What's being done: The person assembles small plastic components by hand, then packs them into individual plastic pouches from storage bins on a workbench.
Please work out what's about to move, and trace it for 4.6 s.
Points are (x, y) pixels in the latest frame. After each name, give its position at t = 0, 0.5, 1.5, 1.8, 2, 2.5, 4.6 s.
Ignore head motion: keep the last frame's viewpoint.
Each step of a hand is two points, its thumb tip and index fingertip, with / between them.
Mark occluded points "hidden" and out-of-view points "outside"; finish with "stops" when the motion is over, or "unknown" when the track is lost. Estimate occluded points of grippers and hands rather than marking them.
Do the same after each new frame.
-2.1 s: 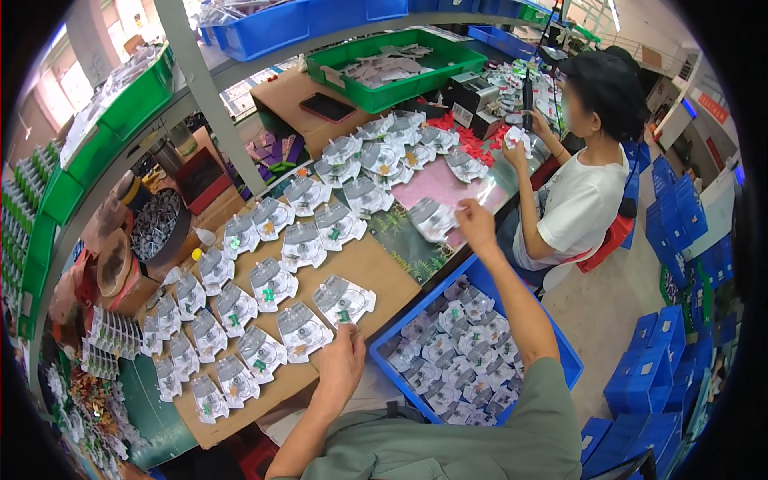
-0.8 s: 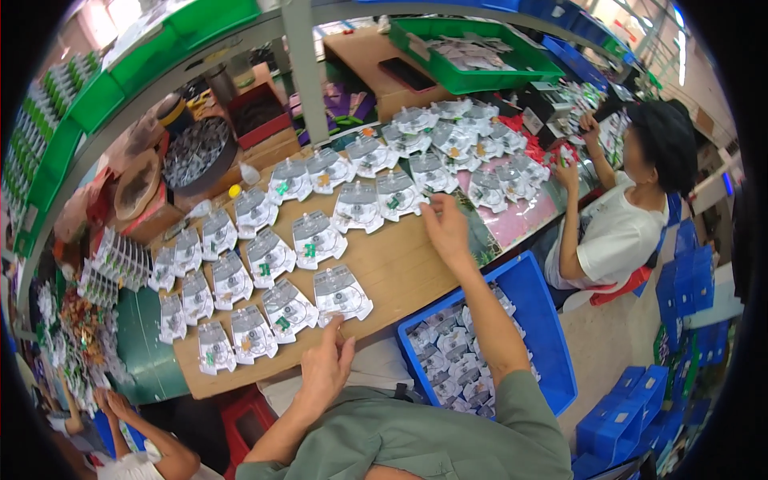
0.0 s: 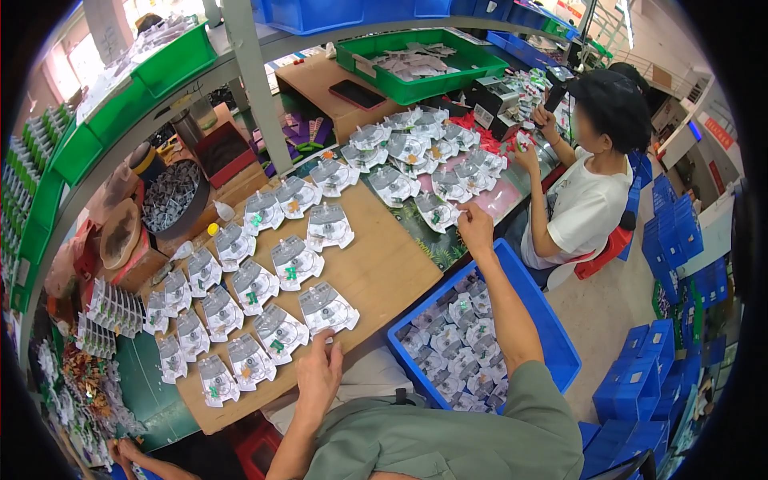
white plastic shell, grey top: (326, 311) (326, 311) (347, 294) (387, 267) (461, 178) (479, 152) hidden
white plastic shell, orange insert: (251, 361) (251, 361) (251, 361) (251, 361) (251, 361) (251, 361) (311, 332)
white plastic shell, green insert: (217, 380) (217, 380) (217, 380) (217, 380) (217, 380) (217, 380) (234, 383)
left hand: (339, 346)/(332, 335) (338, 344)/(332, 334) (312, 366)/(296, 350) (294, 370)/(286, 359) (292, 371)/(288, 366) (305, 370)/(303, 370) (221, 402)/(217, 398)
right hand: (465, 212)/(463, 206) (465, 198)/(476, 193) (374, 295)/(378, 271) (413, 256)/(411, 247) (487, 170)/(488, 169) (499, 152)/(500, 147) (341, 311)/(335, 305)

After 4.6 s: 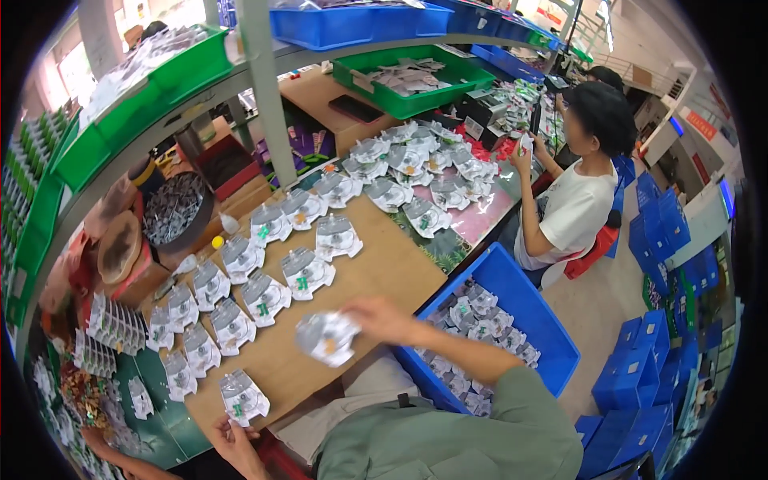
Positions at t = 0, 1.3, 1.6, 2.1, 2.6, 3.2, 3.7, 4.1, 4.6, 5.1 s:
white plastic shell, grey top: (337, 238) (337, 238) (416, 210) (454, 177) hidden hidden hidden hidden hidden hidden
white plastic shell, green insert: (307, 272) (307, 272) (307, 272) (382, 179) (384, 167) hidden hidden hidden hidden hidden
white plastic shell, orange insert: (337, 188) (337, 188) (337, 188) (337, 188) (337, 188) (366, 165) (458, 139) (457, 129) (427, 137) hidden
white plastic shell, orange insert: (304, 209) (304, 209) (304, 209) (304, 209) (304, 209) (314, 209) (406, 145) (432, 141) (426, 144) hidden
left hand: (231, 418)/(226, 413) (319, 310)/(304, 297) (303, 307)/(300, 303) (374, 207)/(370, 211) (344, 233)/(333, 224) (306, 243)/(304, 239) (398, 173)/(395, 167) (424, 170)/(420, 164) (421, 175)/(420, 164) (276, 349)/(265, 341)
right hand: (350, 317)/(343, 312) (358, 241)/(360, 225) (435, 196)/(430, 191) (471, 175)/(474, 171) (385, 215)/(383, 209) (373, 189)/(376, 189) (462, 154)/(465, 153) (459, 147)/(461, 150) (442, 149)/(445, 149) (341, 261)/(333, 246)

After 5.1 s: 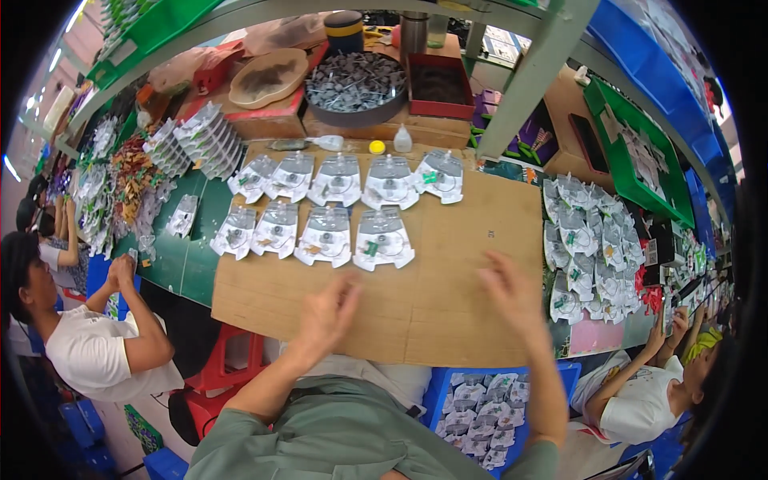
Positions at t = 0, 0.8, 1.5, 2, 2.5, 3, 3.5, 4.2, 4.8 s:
white plastic shell, green insert: (383, 239) (633, 292) (635, 283) hidden hidden hidden hidden hidden hidden
white plastic shell, orange insert: (324, 236) (335, 239) (633, 240) hidden hidden hidden hidden hidden hidden
white plastic shell, green insert: (439, 176) (439, 176) (439, 176) (439, 176) (439, 176) (620, 281) (627, 282) hidden hidden
white plastic shell, grey top: (390, 184) (390, 184) (390, 184) (390, 184) (390, 184) (401, 195) (595, 218) hidden hidden
white plastic shell, grey top: (276, 229) (276, 229) (276, 229) (276, 229) (276, 229) (276, 229) (276, 229) (276, 229) (449, 283)
white plastic shell, green insert: (235, 232) (235, 232) (235, 232) (235, 232) (235, 232) (235, 232) (235, 232) (235, 232) (257, 239)
left hand: (358, 291)/(355, 275) (307, 255)/(305, 237) (636, 242)/(632, 232) (599, 299)/(604, 282) (373, 233)/(372, 211) (379, 212)/(377, 211) (581, 221)/(574, 219) (295, 278)/(292, 269) (231, 251)/(231, 241)
right hand: (485, 274)/(489, 253) (644, 303)/(645, 298) (561, 389)/(564, 383) (545, 380)/(545, 372) (476, 192)/(479, 185) (635, 294)/(635, 289) (626, 324)/(630, 321) (384, 293)/(392, 270) (481, 290)/(478, 279)

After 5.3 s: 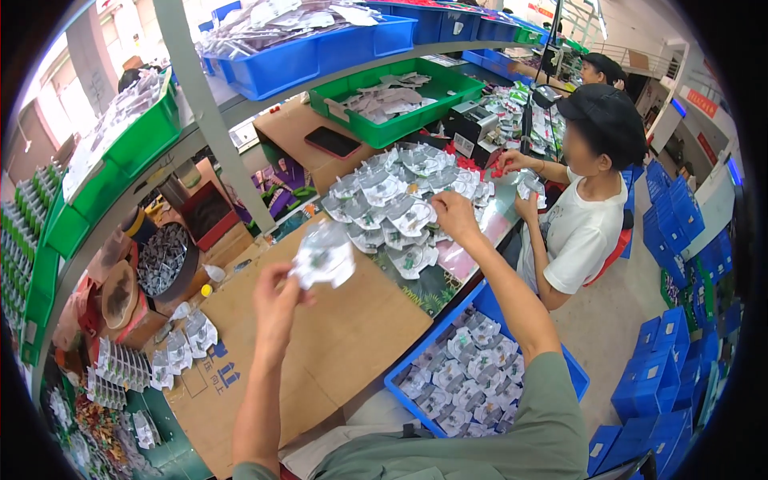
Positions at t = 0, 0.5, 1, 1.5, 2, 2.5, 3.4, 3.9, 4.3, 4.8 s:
white plastic shell, grey top: (412, 215) (448, 191) hidden hidden hidden hidden hidden hidden hidden hidden
white plastic shell, green insert: (323, 257) (385, 167) hidden hidden hidden hidden hidden hidden hidden hidden
white plastic shell, grey top: (200, 332) (200, 332) (200, 332) (222, 331) (429, 175) (427, 157) hidden hidden hidden hidden
white plastic shell, green insert: (161, 370) (161, 370) (161, 370) (161, 370) (170, 390) (313, 270) (428, 150) hidden hidden hidden
white plastic shell, grey top: (179, 352) (179, 352) (179, 352) (179, 352) (179, 352) (179, 352) (179, 352) (179, 352) (219, 340) (443, 174)
left hand: (295, 275)/(295, 267) (392, 172)/(384, 170) (246, 359)/(245, 355) (165, 383)/(173, 388) (167, 415)/(172, 415) (288, 291)/(294, 289) (302, 328)/(306, 322) (174, 379)/(180, 381) (214, 363)/(217, 364) (338, 331)/(340, 321)
right hand: (437, 202)/(435, 200) (473, 286)/(473, 279) (334, 322)/(331, 315) (241, 320)/(239, 314) (457, 168)/(452, 168) (439, 143)/(440, 142) (449, 143)/(444, 140) (444, 138)/(443, 130) (249, 339)/(249, 322) (466, 165)/(461, 164)

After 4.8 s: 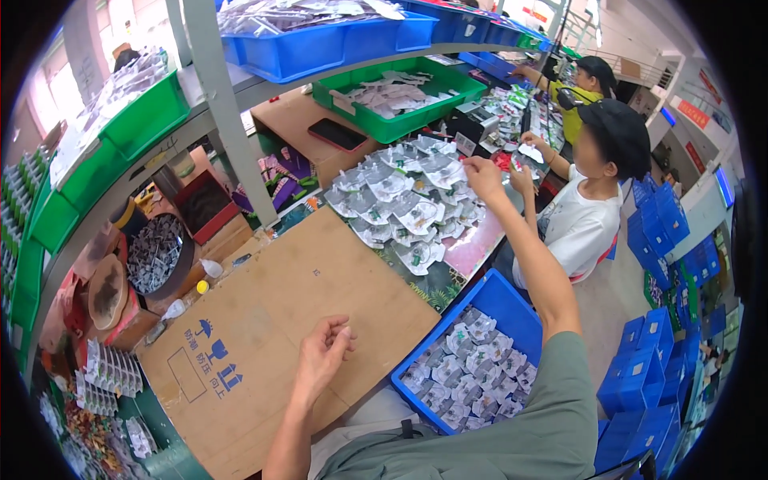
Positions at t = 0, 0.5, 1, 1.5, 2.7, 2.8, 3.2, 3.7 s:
white plastic shell, orange insert: (142, 438) (142, 438) (142, 438) (141, 446) (211, 300) stops
white plastic shell, grey top: hidden hidden hidden (122, 453) (197, 309) (199, 302) (186, 323) (186, 323)
white plastic shell, grey top: (138, 444) (138, 444) (138, 444) (142, 441) (230, 306) stops
left hand: (347, 329)/(346, 319) (259, 429)/(256, 420) (208, 460)/(200, 455) (159, 448)/(154, 443) (232, 321)/(224, 316) (234, 321)/(226, 315) (225, 343)/(221, 336) (139, 399)/(140, 395)
right hand: (467, 165)/(462, 164) (461, 153)/(462, 145) (161, 423)/(150, 417) (154, 445)/(145, 442) (249, 282)/(249, 274) (272, 262)/(269, 256) (322, 227)/(321, 223) (119, 362)/(104, 351)

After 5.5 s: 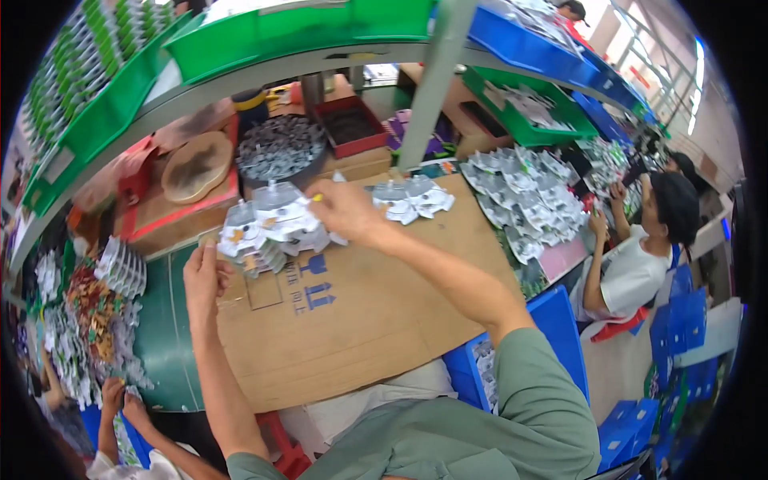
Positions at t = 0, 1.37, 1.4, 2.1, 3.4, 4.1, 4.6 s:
stack of white plastic shells: (252, 244) (269, 242) (266, 245) (287, 248) (380, 269) (416, 266) (416, 266)
white plastic shell, orange insert: (288, 215) (397, 205) (397, 205) (397, 205) (397, 205) (397, 205) hidden
left hand: (210, 241)/(221, 248) (229, 256)/(233, 251) (232, 255)/(238, 252) (262, 268)/(265, 272) (357, 283)/(350, 276) (274, 304)/(266, 294) (161, 280)/(156, 275)
right hand: (315, 206)/(315, 199) (293, 233)/(293, 220) (297, 235)/(294, 222) (496, 233)/(499, 227) (436, 254)/(434, 239) (413, 218)/(414, 215) (117, 253)/(104, 237)

